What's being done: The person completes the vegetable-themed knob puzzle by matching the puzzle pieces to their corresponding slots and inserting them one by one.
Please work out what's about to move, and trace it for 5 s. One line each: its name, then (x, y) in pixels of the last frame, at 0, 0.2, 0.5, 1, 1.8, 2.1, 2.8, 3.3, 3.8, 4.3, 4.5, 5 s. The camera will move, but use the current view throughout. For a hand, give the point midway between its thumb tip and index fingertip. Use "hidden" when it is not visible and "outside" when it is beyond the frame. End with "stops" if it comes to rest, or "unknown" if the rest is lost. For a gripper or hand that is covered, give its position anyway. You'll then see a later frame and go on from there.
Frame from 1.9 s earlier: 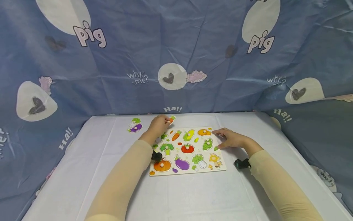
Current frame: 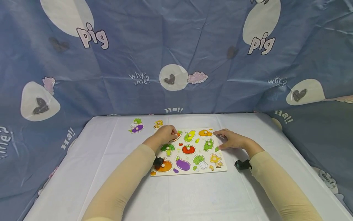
yellow mushroom puzzle piece: (158, 125) (158, 125) (158, 125) (158, 125) (158, 125) (158, 125) (158, 125) (158, 124) (154, 125) (156, 123) (158, 124) (169, 131)
left hand: (173, 136) (173, 137) (173, 137) (170, 136) (159, 124) (156, 121) (156, 123) (154, 124) (150, 123) (153, 121) (155, 122) (167, 130)

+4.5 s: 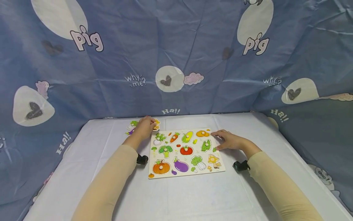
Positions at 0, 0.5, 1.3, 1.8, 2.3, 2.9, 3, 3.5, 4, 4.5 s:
yellow mushroom puzzle piece: (155, 125) (167, 133) (195, 150) (211, 160) stops
left hand: (152, 123) (164, 132) (192, 148) (207, 158) (208, 161) (210, 161) (210, 161) (211, 161) (210, 162) (202, 159)

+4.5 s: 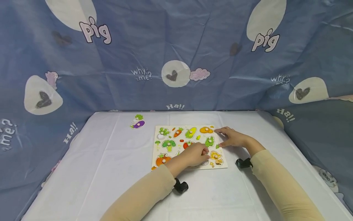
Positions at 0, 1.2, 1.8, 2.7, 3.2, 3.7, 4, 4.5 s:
purple eggplant puzzle piece: (138, 125) (138, 125) (138, 125) (139, 124) (139, 124) (141, 124) (143, 126) (153, 132)
left hand: (205, 155) (158, 132) (139, 123) (136, 124) (135, 124) (136, 124) (139, 127) (148, 134)

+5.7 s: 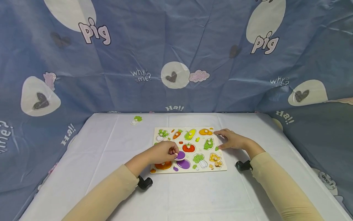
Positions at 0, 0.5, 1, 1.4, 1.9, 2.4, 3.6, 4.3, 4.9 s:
purple eggplant puzzle piece: (178, 155) (182, 161) stops
left hand: (173, 155) (177, 161) (179, 163) (178, 163) (179, 164) (178, 163) (141, 119) (134, 117) (134, 120)

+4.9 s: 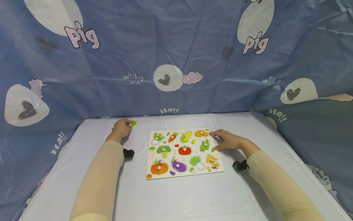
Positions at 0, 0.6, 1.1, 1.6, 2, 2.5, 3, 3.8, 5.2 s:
green and white cabbage puzzle piece: (132, 124) (131, 129) (130, 133) (130, 137) (133, 140) (149, 144) (163, 149) (187, 158) (197, 164)
left hand: (128, 124) (127, 129) (126, 133) (126, 137) (130, 140) (146, 145) (160, 150) (184, 158) (193, 163)

